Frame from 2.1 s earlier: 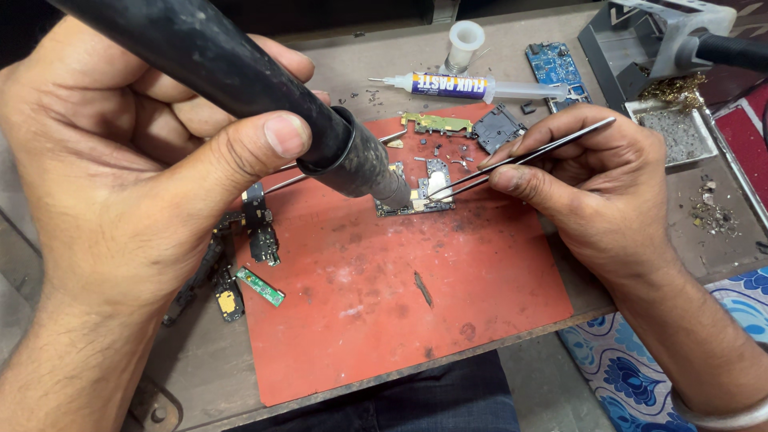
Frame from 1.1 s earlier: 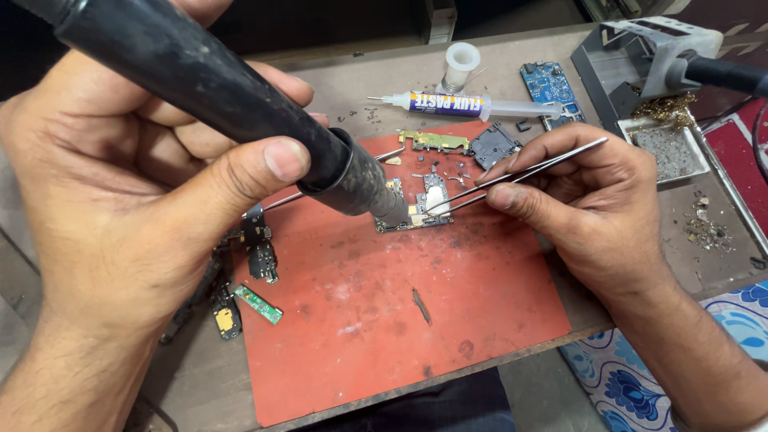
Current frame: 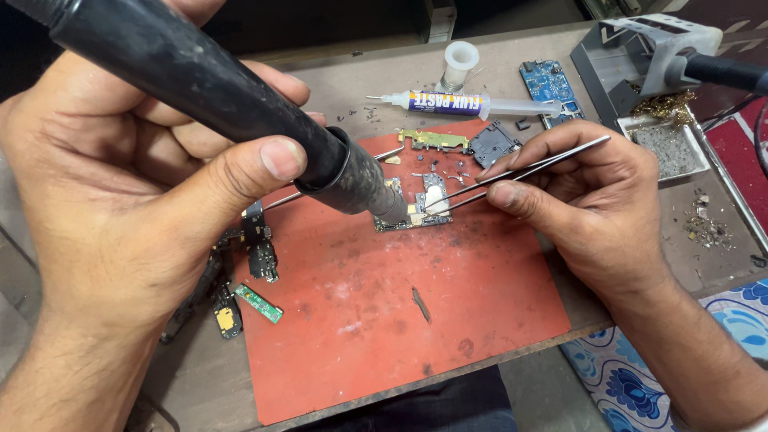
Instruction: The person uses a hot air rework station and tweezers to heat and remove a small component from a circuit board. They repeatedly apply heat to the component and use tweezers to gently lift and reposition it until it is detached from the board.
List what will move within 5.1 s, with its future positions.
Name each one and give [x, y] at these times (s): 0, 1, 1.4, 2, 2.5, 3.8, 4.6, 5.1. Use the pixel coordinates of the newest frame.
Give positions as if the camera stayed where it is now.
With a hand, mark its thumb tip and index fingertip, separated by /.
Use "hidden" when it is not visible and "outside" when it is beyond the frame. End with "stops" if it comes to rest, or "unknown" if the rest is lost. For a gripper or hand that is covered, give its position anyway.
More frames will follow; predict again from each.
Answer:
left hand: [296, 141]/[229, 1] [291, 143]/[250, 83] [295, 143]/[250, 89] [295, 143]/[254, 85] [294, 142]/[255, 89] [293, 140]/[260, 91] [292, 141]/[246, 85] [293, 141]/[248, 81]

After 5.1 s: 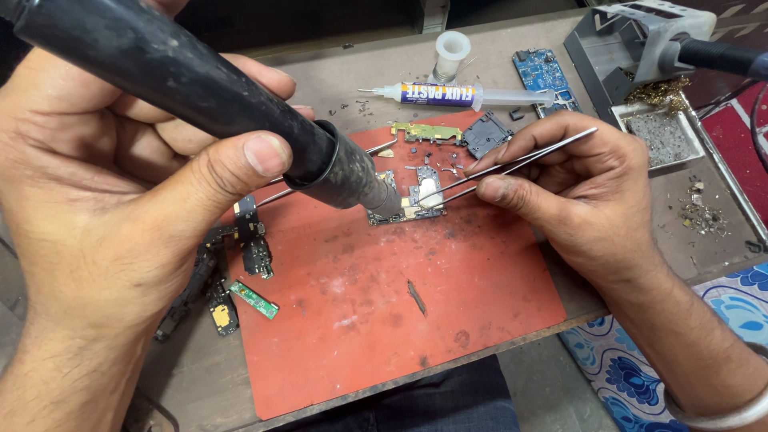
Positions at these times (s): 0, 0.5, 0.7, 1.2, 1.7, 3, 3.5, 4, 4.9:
left hand: [272, 135]/[222, 73] [273, 135]/[214, 57] [274, 136]/[208, 46] [272, 136]/[205, 30] [273, 140]/[205, 28] [282, 146]/outside [279, 144]/[211, 15] [279, 137]/[238, 82] [276, 133]/[229, 84]

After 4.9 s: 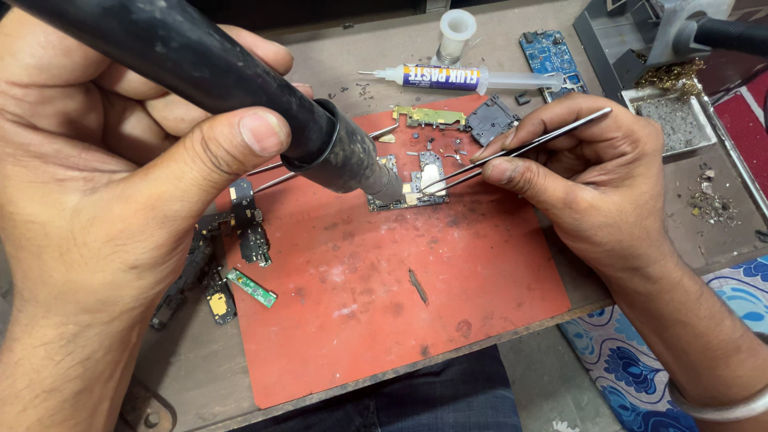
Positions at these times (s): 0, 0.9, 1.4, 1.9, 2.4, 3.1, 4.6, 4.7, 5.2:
black hot air gun: [220, 72] [217, 77] [215, 78] [215, 77] [225, 94] [213, 84] stops
left hand: [271, 111]/[221, 56] [269, 116]/[227, 60] [273, 117]/[232, 61] [268, 117]/[226, 62] [278, 136]/[239, 77] [272, 126]/[235, 70] stops

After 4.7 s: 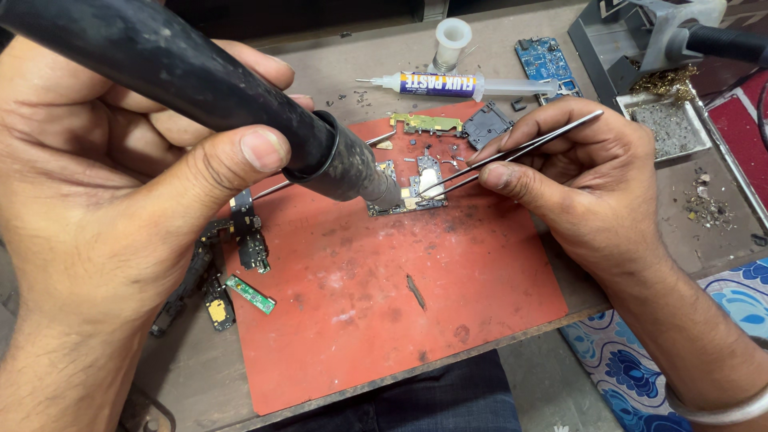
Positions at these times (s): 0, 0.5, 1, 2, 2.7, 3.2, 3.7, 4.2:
right hand: [493, 169]/[510, 142] [495, 171]/[510, 142] [496, 169]/[516, 139] [495, 171]/[516, 142] [492, 165]/[516, 145] [500, 162]/[524, 141] stops

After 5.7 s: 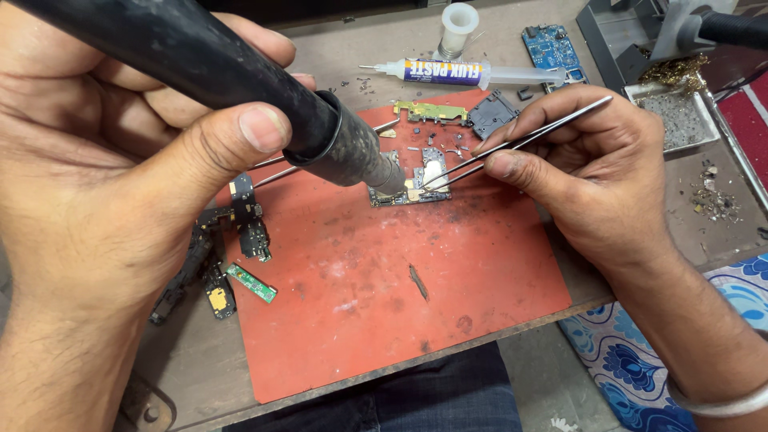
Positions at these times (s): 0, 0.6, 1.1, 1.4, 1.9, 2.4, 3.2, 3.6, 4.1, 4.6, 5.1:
right hand: [500, 158]/[521, 129] [497, 159]/[519, 132] [497, 160]/[519, 139] [497, 161]/[518, 140] [497, 162]/[518, 141] [496, 161]/[518, 140] [497, 160]/[519, 139] [496, 162]/[520, 141] [498, 161]/[521, 144] [498, 161]/[521, 138] [498, 165]/[521, 134]

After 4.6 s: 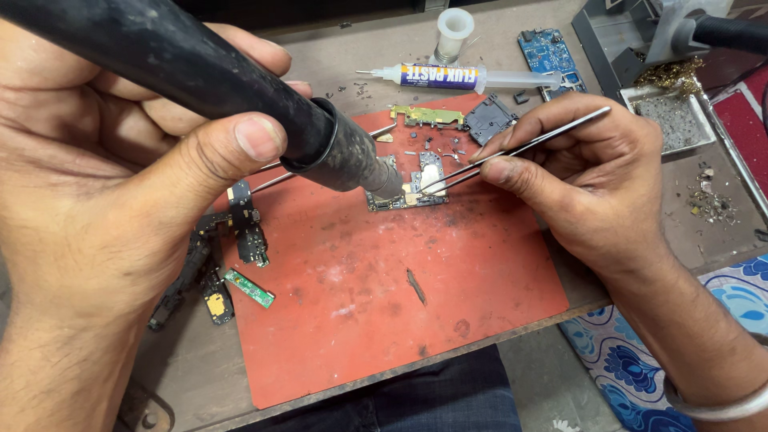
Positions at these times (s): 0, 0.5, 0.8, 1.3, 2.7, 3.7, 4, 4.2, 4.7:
left hand: [269, 114]/[220, 55] [271, 115]/[227, 58] [276, 115]/[241, 62] [275, 115]/[239, 62] [276, 117]/[233, 64] [276, 120]/[234, 66] [273, 119]/[230, 67] [274, 120]/[229, 65] [268, 115]/[224, 54]

